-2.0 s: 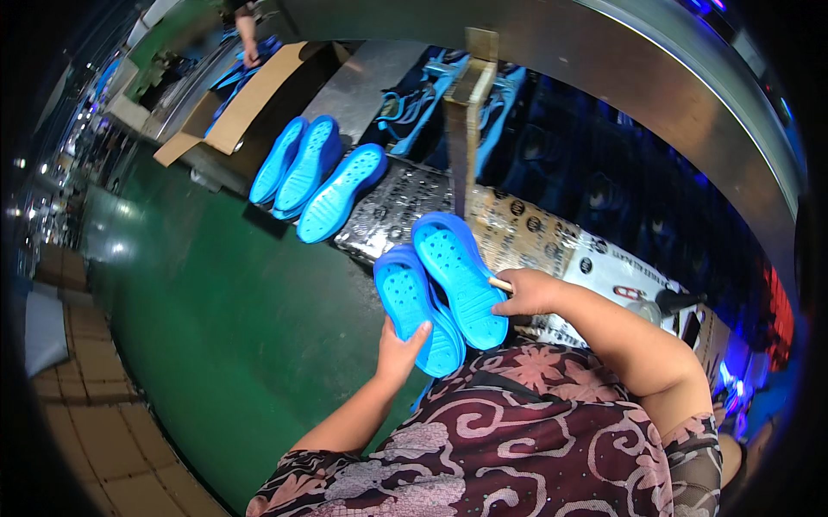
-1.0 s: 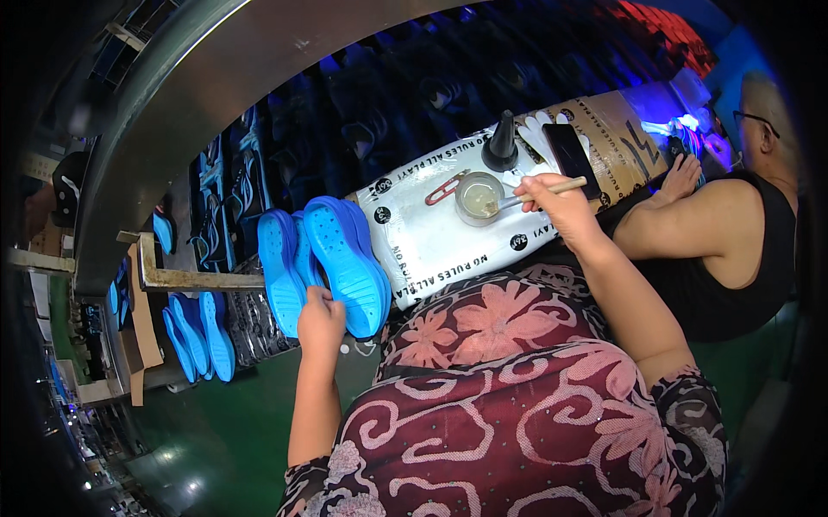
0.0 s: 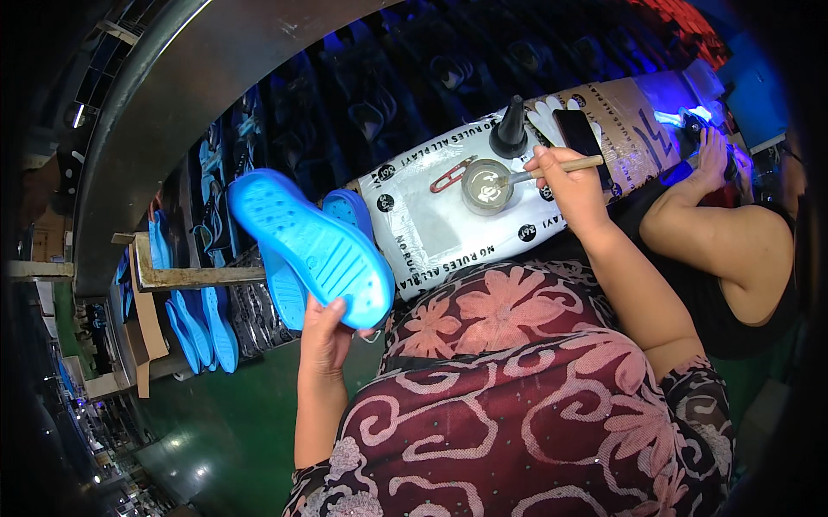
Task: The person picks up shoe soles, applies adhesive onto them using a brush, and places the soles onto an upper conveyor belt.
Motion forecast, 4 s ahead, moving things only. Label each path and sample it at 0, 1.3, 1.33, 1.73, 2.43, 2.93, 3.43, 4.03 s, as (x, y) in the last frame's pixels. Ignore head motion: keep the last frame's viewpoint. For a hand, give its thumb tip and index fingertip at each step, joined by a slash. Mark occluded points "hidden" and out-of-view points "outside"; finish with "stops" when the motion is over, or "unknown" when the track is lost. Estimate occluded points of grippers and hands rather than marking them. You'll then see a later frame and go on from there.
wooden-handled glue brush: (549, 171) (483, 253) (483, 253) (480, 267) (514, 253) (562, 218) (597, 209) (627, 201)
blue shoe sole: (312, 248) (325, 215) (325, 216) (312, 222) (309, 245) (377, 234) (452, 213) hidden
left hand: (343, 293)/(340, 267) (399, 273)/(386, 259) (399, 273)/(385, 258) (396, 271)/(376, 251) (392, 267)/(383, 255) (395, 259)/(400, 244) (423, 307)/(432, 242) unknown
right hand: (537, 153)/(530, 170) (448, 250)/(460, 252) (449, 249)/(460, 252) (442, 275)/(458, 266) (482, 242)/(490, 250) (573, 178)/(545, 208) (588, 184)/(566, 208) (631, 180)/(611, 199)

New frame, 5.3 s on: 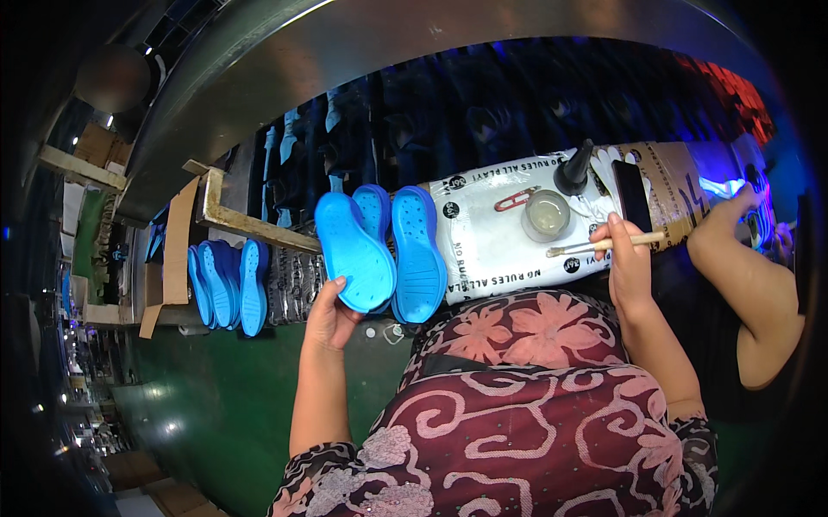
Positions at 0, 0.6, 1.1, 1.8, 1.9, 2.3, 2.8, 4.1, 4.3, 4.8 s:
wooden-handled glue brush: (605, 244) (557, 277) (553, 277) (556, 282) (566, 280) (564, 277) (631, 262) (604, 252) (619, 260) (602, 260)
blue shoe sole: (353, 252) (397, 186) (393, 188) (369, 203) (365, 205) (374, 205) (621, 177) hidden hidden hidden
left hand: (343, 277)/(353, 269) (439, 272)/(412, 229) (445, 278)/(413, 233) (451, 275)/(425, 241) (451, 277)/(425, 244) (459, 272)/(437, 240) (526, 287)/(522, 203) (392, 311)/(388, 312) (399, 310)/(390, 303) (415, 303)/(384, 278)
right hand: (613, 215)/(595, 240) (534, 263)/(535, 278) (528, 265)/(532, 278) (534, 269)/(536, 282) (543, 264)/(543, 279) (541, 263)/(546, 270) (622, 242)/(617, 260) (594, 237)/(581, 253) (614, 239)/(600, 256) (600, 237)/(587, 256)

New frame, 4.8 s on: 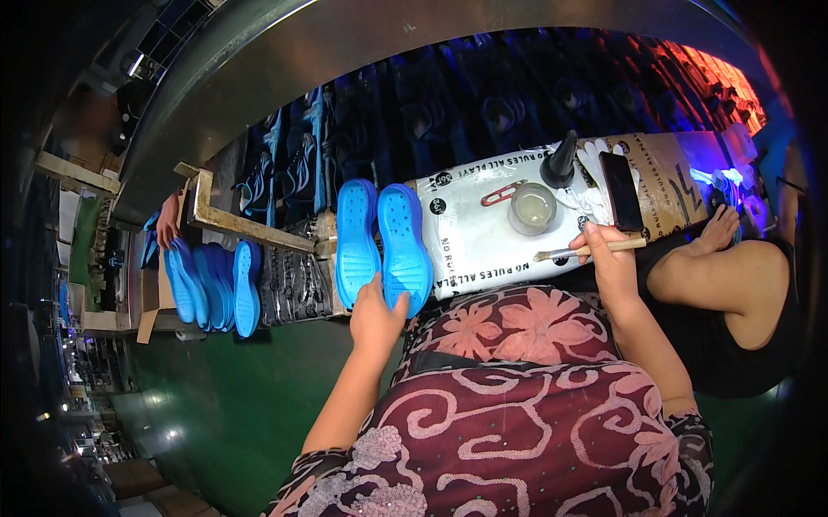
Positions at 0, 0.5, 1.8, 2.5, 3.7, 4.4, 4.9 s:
wooden-handled glue brush: (590, 249) (603, 246) (541, 267) (533, 276) (651, 273) (635, 254) (603, 242)
blue shoe sole: (405, 249) (410, 237) (373, 172) (347, 186) (589, 164) hidden hidden
left hand: (406, 298)/(375, 275) (400, 265)/(402, 259) (443, 263)/(416, 230) (446, 258)/(412, 228) (641, 236)/(624, 160) (392, 172)/(388, 159) (328, 276)/(320, 269)
right hand: (587, 227)/(575, 247) (601, 222)/(586, 242) (512, 256)/(522, 263) (511, 269)/(520, 273) (623, 244)/(621, 259) (629, 235)/(619, 250) (595, 225)/(585, 237)

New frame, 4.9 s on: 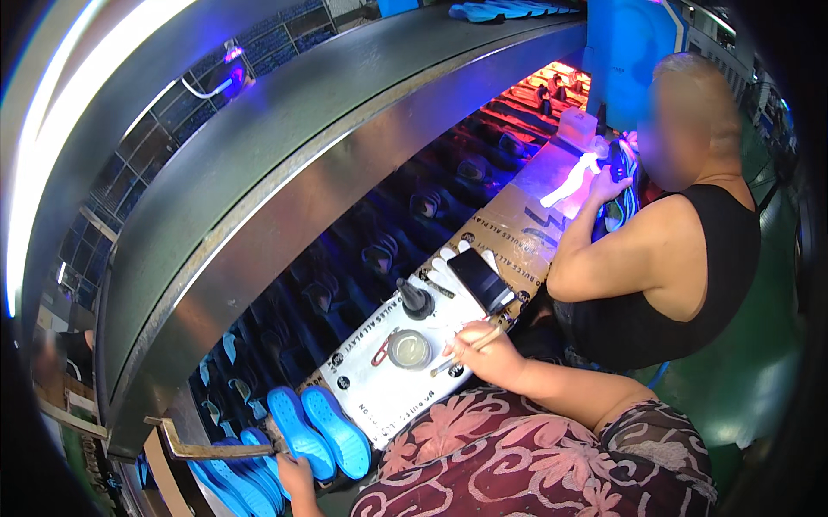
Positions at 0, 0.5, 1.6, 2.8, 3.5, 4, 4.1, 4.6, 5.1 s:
wooden-handled glue brush: (467, 350) (439, 333) (418, 391) (408, 405) (405, 412) (439, 381) (453, 371) (505, 336) (491, 346)
blue shoe sole: (300, 433) (306, 426) (278, 394) (277, 402) (283, 419) (243, 399) (259, 393) (483, 2) (483, 2)
left hand: (297, 461)/(288, 458) (315, 453)/(320, 450) (351, 422)/(328, 407) (355, 428)/(334, 419) (357, 428)/(353, 421) (326, 426)/(285, 404) (316, 431)/(282, 399) (447, 42)/(459, 52) (335, 401)/(334, 401)
right hand: (451, 344)/(451, 356) (424, 333)/(433, 336) (397, 382)/(406, 393) (385, 407)/(398, 407) (380, 414)/(394, 411) (412, 381)/(429, 382) (427, 369)/(444, 373) (485, 329)/(493, 343) (472, 339)/(478, 352)

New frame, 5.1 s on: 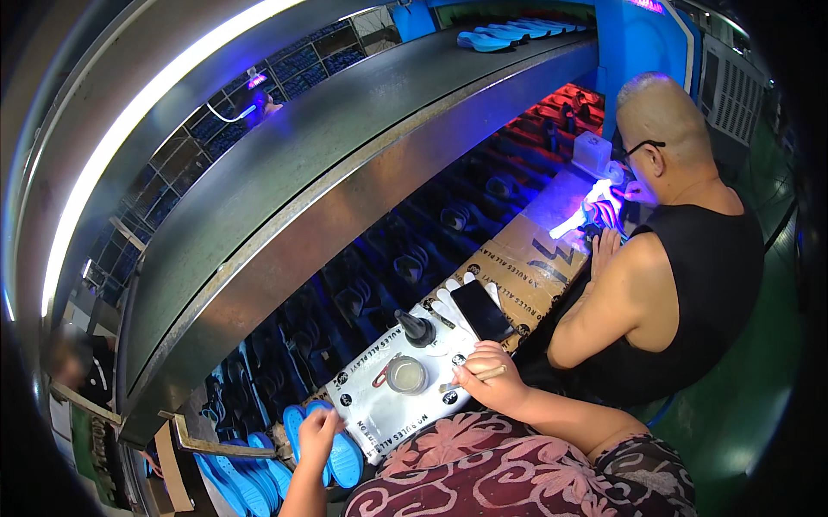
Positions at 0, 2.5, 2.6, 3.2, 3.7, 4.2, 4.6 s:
wooden-handled glue brush: (474, 379) (387, 435) (387, 435) (397, 431) (479, 389) (502, 365) (465, 382)
blue shoe sole: (339, 448) (283, 426) (282, 426) (292, 431) (378, 366) (473, 45) (473, 45)
left hand: (335, 416)/(334, 416) (345, 437)/(331, 427) (344, 437)/(327, 426) (345, 436)/(315, 414) (370, 426)/(378, 366) (393, 207)/(391, 186) (295, 456)/(282, 449)
right hand: (455, 371)/(462, 383) (368, 434)/(379, 435) (370, 434)/(380, 435) (377, 429)/(385, 427) (446, 384)/(458, 391) (485, 354)/(487, 368) (448, 374)/(455, 386)

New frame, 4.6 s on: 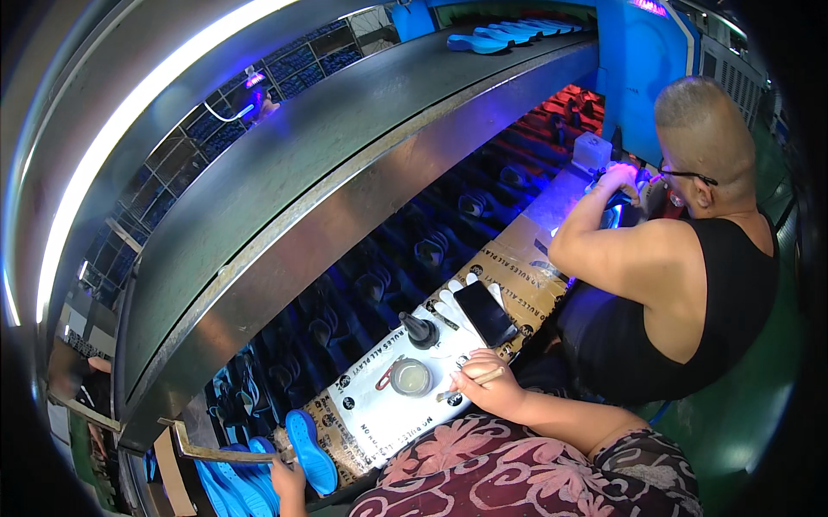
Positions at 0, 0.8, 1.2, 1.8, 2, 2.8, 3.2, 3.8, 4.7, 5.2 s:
wooden-handled glue brush: (471, 384) (451, 390) (399, 429) (398, 434) (403, 432) (406, 430) (414, 427) (505, 377) (444, 387) (447, 393)
blue shoe sole: (310, 451) (259, 446) (260, 433) (271, 431) (273, 430) (270, 429) (273, 422) (452, 188) hidden hidden
blue shoe sole: (268, 476) (268, 476) (268, 476) (268, 476) (268, 476) (268, 476) (268, 476) (279, 473) (287, 471) (307, 493)
left hand: (297, 461)/(283, 454) (324, 448)/(317, 433) (347, 443)/(327, 427) (354, 447)/(332, 434) (354, 447)/(331, 435) (350, 443)/(335, 435) (350, 438)/(333, 427) (411, 244)/(429, 214) (292, 503)/(298, 503) outside/(332, 516)
right hand: (454, 377)/(460, 388) (432, 381)/(435, 398) (376, 427)/(391, 432) (377, 433)/(390, 433) (380, 436)/(392, 434) (383, 430)/(396, 433) (390, 425)/(404, 426) (480, 368)/(484, 381) (430, 371)/(440, 387) (432, 376)/(444, 395)

